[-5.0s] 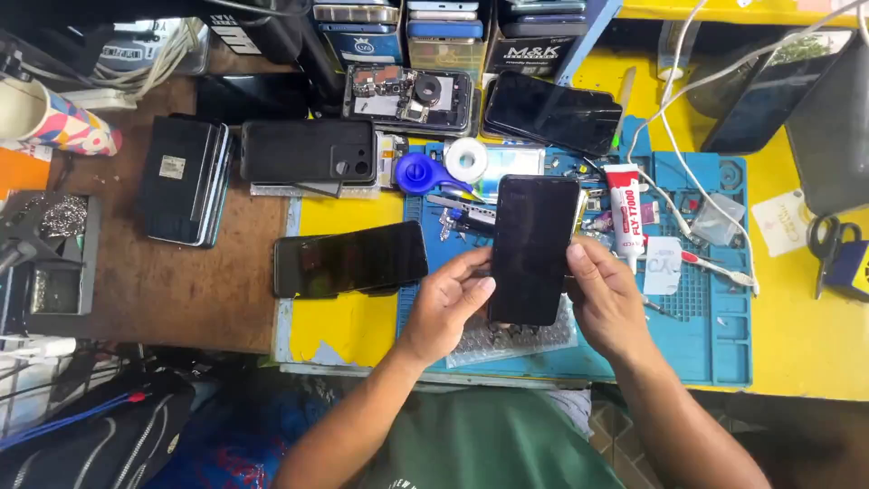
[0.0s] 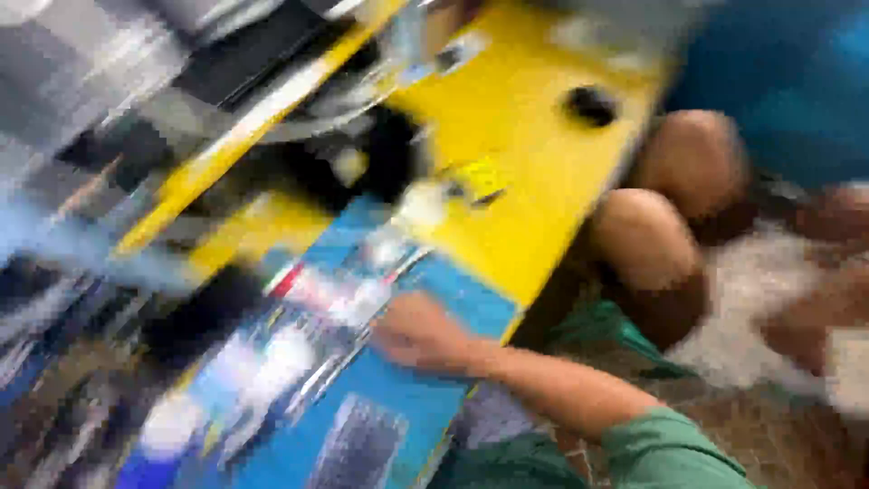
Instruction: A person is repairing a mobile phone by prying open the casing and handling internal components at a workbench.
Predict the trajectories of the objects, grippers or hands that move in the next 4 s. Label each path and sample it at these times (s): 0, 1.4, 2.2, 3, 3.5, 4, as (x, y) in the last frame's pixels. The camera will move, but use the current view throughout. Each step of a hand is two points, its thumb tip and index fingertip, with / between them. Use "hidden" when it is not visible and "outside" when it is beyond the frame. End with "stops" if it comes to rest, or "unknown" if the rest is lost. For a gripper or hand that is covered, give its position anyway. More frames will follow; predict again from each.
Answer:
right hand: (372, 343)/(377, 341) (326, 357)/(324, 355) (346, 368)/(330, 354) (358, 365)/(346, 348) (359, 360)/(352, 350) (360, 353)/(360, 350)

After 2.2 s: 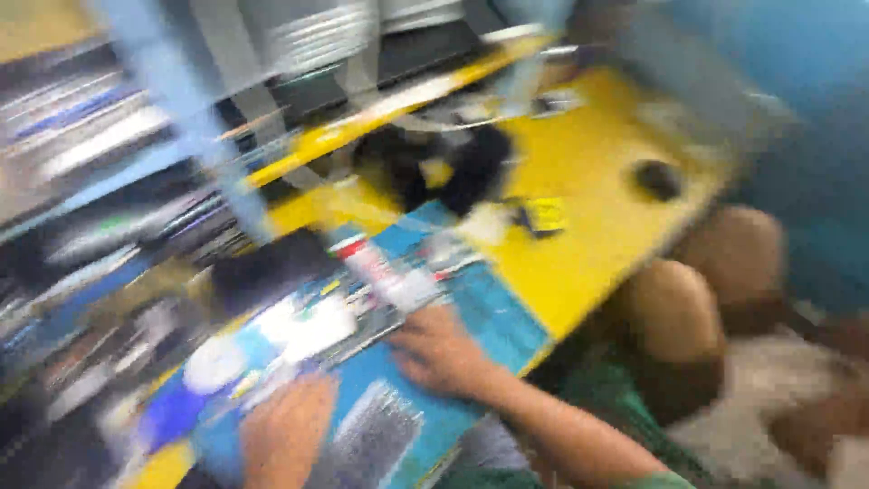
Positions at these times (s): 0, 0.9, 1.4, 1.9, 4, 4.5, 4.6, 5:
right hand: (397, 357)/(387, 340) (413, 357)/(401, 339) (415, 352)/(405, 342) (420, 345)/(418, 343) (488, 484)/outside (468, 469)/(515, 487) (469, 470)/(517, 488) (459, 488)/outside

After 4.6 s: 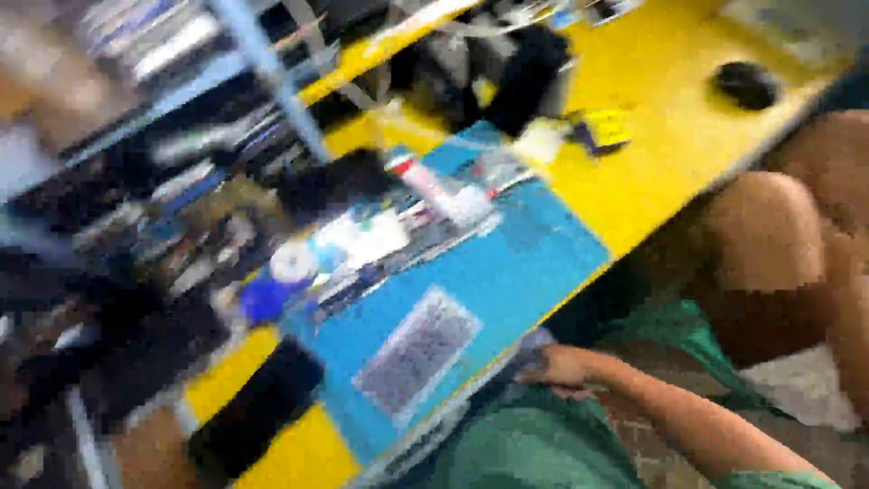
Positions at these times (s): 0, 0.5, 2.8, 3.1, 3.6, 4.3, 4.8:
bubble wrap sleeve: (417, 355) (417, 355) hidden hidden hidden hidden (428, 408)
replacement screen with orange flex cable: hidden hidden hidden hidden (498, 282) (489, 281) (499, 257)
right hand: (516, 375)/(562, 393) (505, 389)/(552, 415) (520, 334)/(487, 322) unknown

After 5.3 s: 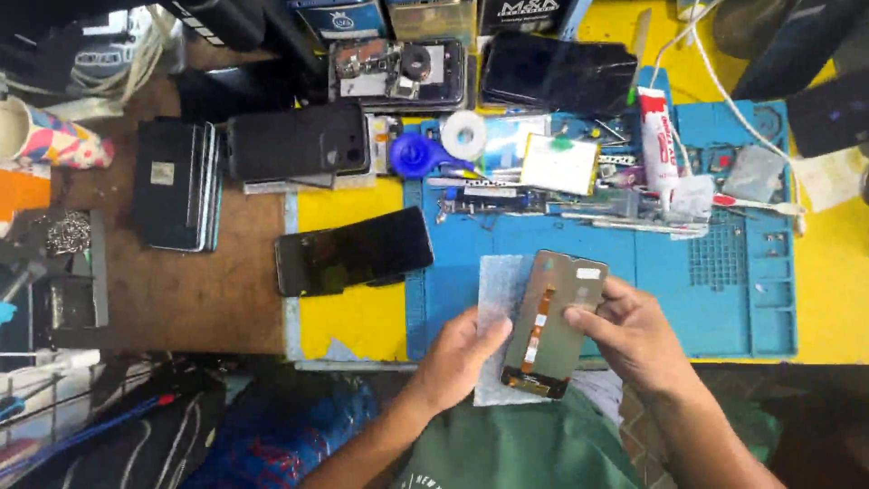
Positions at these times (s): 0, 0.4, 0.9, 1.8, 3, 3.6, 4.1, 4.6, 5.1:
bubble wrap sleeve: (502, 319) (493, 303) (231, 322) (235, 287) (241, 241) (275, 278) (267, 272) (273, 254) (267, 269)
replacement screen with orange flex cable: (554, 323) (538, 319) (245, 314) (252, 275) (252, 243) (270, 267) (266, 264) (273, 247) (268, 266)
light blue phone with cracked screen: (353, 251) (353, 251) (353, 251) (353, 251) (349, 251) (385, 224) (380, 221) (444, 246) (496, 308)
left hand: (505, 320)/(524, 311) (494, 347)/(504, 327) (212, 338)/(201, 314) (265, 307)/(166, 277) (282, 276)/(242, 277) (297, 281)/(240, 265) (302, 282)/(255, 277) (296, 265)/(220, 243) (444, 300)/(452, 287)
right hand: (569, 313)/(556, 282) (561, 306)/(561, 278) (570, 296)/(562, 286) (577, 299)/(566, 291) (387, 273)/(350, 215) (419, 267)/(403, 188) (420, 260)/(397, 194) (460, 293)/(465, 214) (545, 323)/(480, 306)

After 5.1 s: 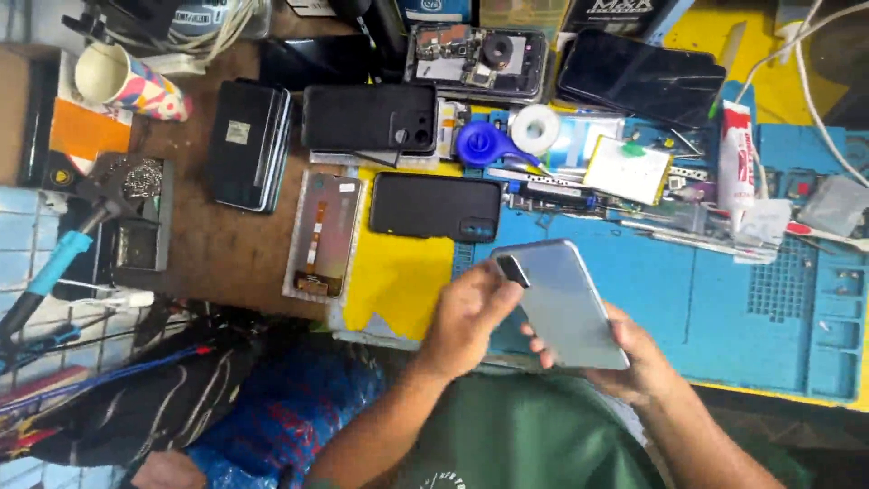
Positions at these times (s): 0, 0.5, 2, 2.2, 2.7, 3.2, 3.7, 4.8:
light blue phone with cracked screen: (561, 304) (585, 317) (566, 299) (554, 300) (553, 296) (558, 304) (557, 302) (558, 310)
left hand: (513, 288)/(519, 278) (521, 288)/(506, 235) (515, 266)/(591, 263) (506, 266)/(583, 267) (503, 259)/(580, 262) (504, 260)/(581, 264) (507, 263)/(534, 254) (502, 269)/(569, 261)
right hand: (615, 325)/(541, 301) (641, 315)/(552, 313) (586, 327)/(607, 303) (587, 326)/(597, 303) (598, 317)/(598, 300) (601, 317)/(603, 296) (599, 309)/(602, 288) (591, 316)/(580, 295)

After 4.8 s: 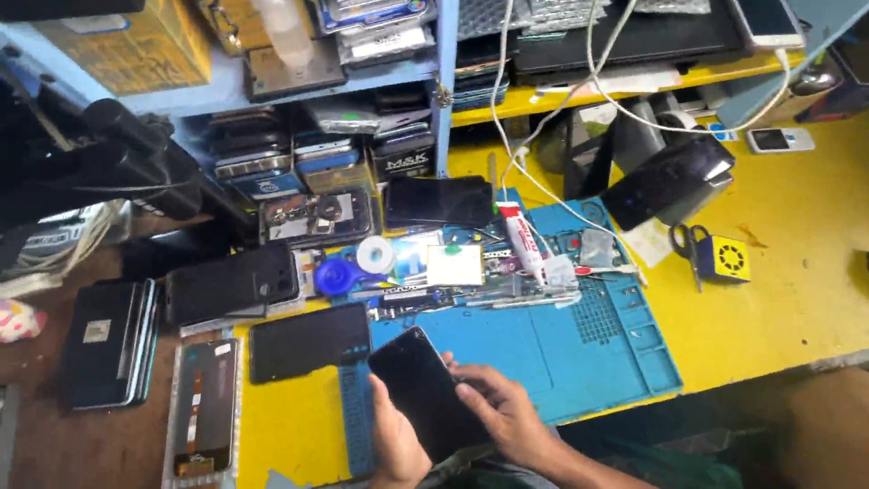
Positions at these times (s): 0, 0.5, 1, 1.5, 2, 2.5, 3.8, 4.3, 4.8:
light blue phone with cracked screen: (428, 394) (428, 385) (431, 382) (427, 380) (458, 408) (418, 371) (420, 377) (420, 379) (421, 389)
thin white prying card: (558, 273) (558, 273) (558, 273) (558, 273) (558, 273) (558, 273) (471, 380) stops
left hand: (369, 375)/(428, 348) (373, 362)/(431, 337) (375, 355)/(438, 338) (373, 355)/(434, 334) (431, 449)/(395, 369) (433, 379)/(430, 360) (385, 394)/(416, 369) (389, 395)/(420, 373) (396, 391)/(427, 378)
right hand: (461, 390)/(449, 375) (464, 384)/(455, 368) (466, 382)/(462, 366) (467, 381)/(463, 365) (486, 394)/(477, 373) (556, 281)/(567, 259) (456, 377)/(455, 367) (454, 376)/(455, 368) (461, 384)/(456, 373)

